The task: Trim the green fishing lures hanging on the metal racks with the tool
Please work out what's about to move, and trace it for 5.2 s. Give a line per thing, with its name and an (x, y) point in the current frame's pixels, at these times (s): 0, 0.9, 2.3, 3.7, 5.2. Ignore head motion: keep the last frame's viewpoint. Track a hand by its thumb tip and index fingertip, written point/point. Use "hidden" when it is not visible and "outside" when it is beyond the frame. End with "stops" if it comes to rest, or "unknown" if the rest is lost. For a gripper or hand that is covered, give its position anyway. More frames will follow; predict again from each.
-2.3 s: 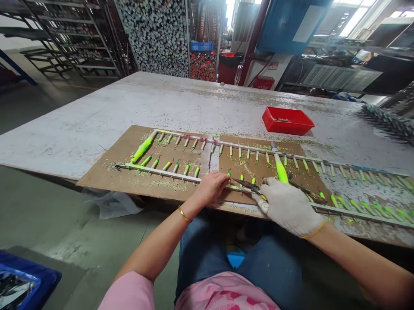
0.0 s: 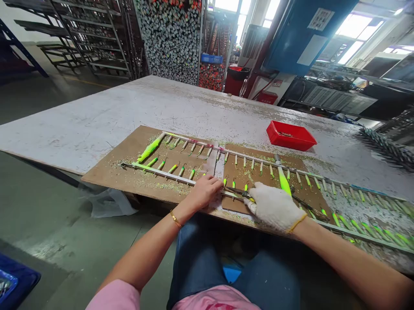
dark metal pliers with yellow grips: (245, 195) (250, 192) (251, 191) (248, 191) (229, 191)
left hand: (219, 188)/(221, 189) (220, 185)/(221, 185) (218, 188)/(220, 187) (220, 188)/(222, 187) (208, 183)/(208, 181)
right hand: (247, 199)/(255, 203) (250, 198)/(260, 206) (248, 196)/(256, 202) (250, 196)/(257, 199) (230, 196)/(240, 206)

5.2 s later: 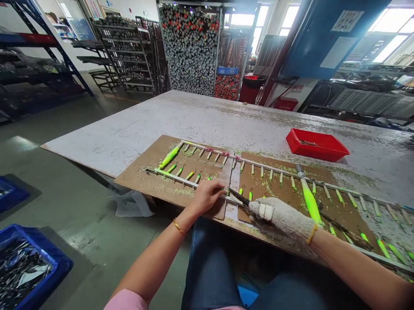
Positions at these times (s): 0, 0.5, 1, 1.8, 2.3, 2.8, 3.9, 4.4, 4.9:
dark metal pliers with yellow grips: (245, 201) (245, 202) (254, 201) (250, 200) (257, 192) (251, 201) (257, 191) (253, 203) (254, 201)
right hand: (247, 207)/(258, 218) (247, 209)/(257, 219) (256, 205)/(264, 210) (252, 205)/(261, 214) (254, 197)/(263, 206) (253, 207)/(261, 217) (255, 195)/(265, 204) (255, 209)/(264, 218) (254, 206)/(261, 213)

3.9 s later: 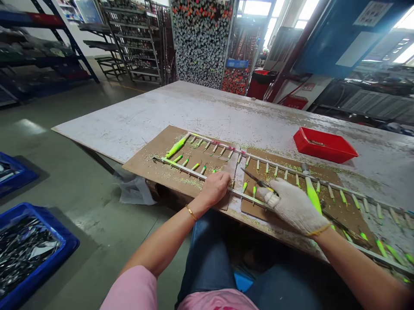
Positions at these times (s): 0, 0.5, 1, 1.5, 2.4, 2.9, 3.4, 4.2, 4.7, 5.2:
dark metal pliers with yellow grips: (261, 183) (255, 195) (256, 194) (258, 186) (263, 199) (242, 191) (230, 187) (240, 181) (242, 184) (237, 188)
left hand: (226, 180)/(226, 184) (227, 179)/(226, 183) (227, 181)/(226, 185) (227, 180)/(226, 183) (213, 172)/(212, 173) (215, 175)/(215, 174) (215, 177)/(214, 177) stops
right hand: (258, 187)/(267, 196) (257, 201)/(265, 210) (256, 197)/(263, 205) (258, 195)/(265, 201) (265, 210)/(274, 219) (245, 194)/(247, 203) (233, 189)/(233, 200) (246, 189)/(251, 191) (245, 191)/(248, 196) (237, 200)/(245, 205)

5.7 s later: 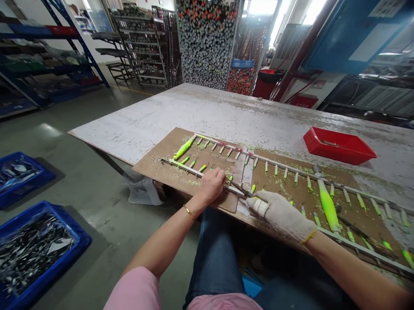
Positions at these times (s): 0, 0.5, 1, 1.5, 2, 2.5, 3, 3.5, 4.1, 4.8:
dark metal pliers with yellow grips: (248, 194) (249, 194) (265, 186) (254, 188) (252, 188) (256, 189) (248, 190) (252, 200) (277, 203) (286, 215)
left hand: (225, 176)/(223, 179) (224, 176)/(224, 180) (226, 176)/(224, 180) (225, 178)/(225, 181) (225, 178)/(225, 181) (226, 176)/(223, 180) (226, 176)/(223, 180) (224, 175)/(223, 179) (212, 170)/(209, 169) (211, 165)/(204, 169)
right hand: (249, 198)/(254, 207) (251, 200)/(256, 208) (268, 199)/(273, 206) (257, 195)/(267, 202) (254, 197)/(260, 200) (260, 199)/(266, 205) (252, 199)/(262, 208) (254, 205)/(263, 216) (281, 213)/(273, 219) (289, 224)/(278, 224)

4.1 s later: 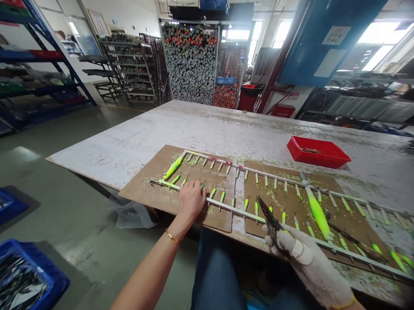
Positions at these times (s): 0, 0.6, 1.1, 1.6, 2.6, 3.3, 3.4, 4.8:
dark metal pliers with yellow grips: (272, 221) (282, 232) (323, 207) (314, 211) (249, 182) stops
left hand: (205, 188)/(202, 187) (205, 182)/(198, 187) (202, 180)/(199, 184) (202, 181)/(199, 185) (234, 157)/(233, 158) (238, 164)/(236, 151) (237, 162)/(235, 150) (188, 167)/(187, 169)
right hand: (276, 233)/(271, 238) (286, 244)/(276, 243) (321, 217)/(310, 213) (312, 220)/(306, 220) (255, 185)/(257, 187) (255, 186)/(256, 188) (255, 186)/(256, 188) (256, 188)/(259, 188)

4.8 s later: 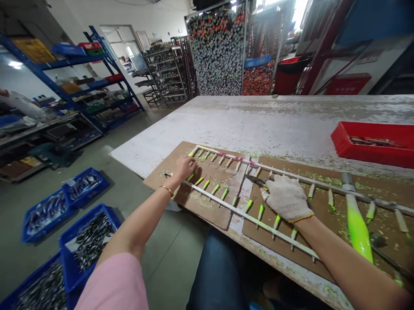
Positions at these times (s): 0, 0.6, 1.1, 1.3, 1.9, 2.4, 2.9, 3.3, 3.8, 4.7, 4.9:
dark metal pliers with yellow grips: (260, 183) (269, 186) (229, 185) (226, 186) stops
left hand: (195, 163)/(195, 164) (197, 176)/(197, 180) (197, 194)/(198, 194) (198, 197)/(199, 197) (205, 199)/(203, 197) (206, 200)/(206, 200) (204, 198)/(203, 196) (205, 200)/(205, 198) (204, 199)/(205, 198) (204, 198)/(203, 197) (207, 202)/(208, 201)
right hand: (264, 189)/(270, 189) (268, 192)/(276, 197) (229, 191)/(238, 191) (226, 191)/(234, 189) (226, 195)/(234, 194) stops

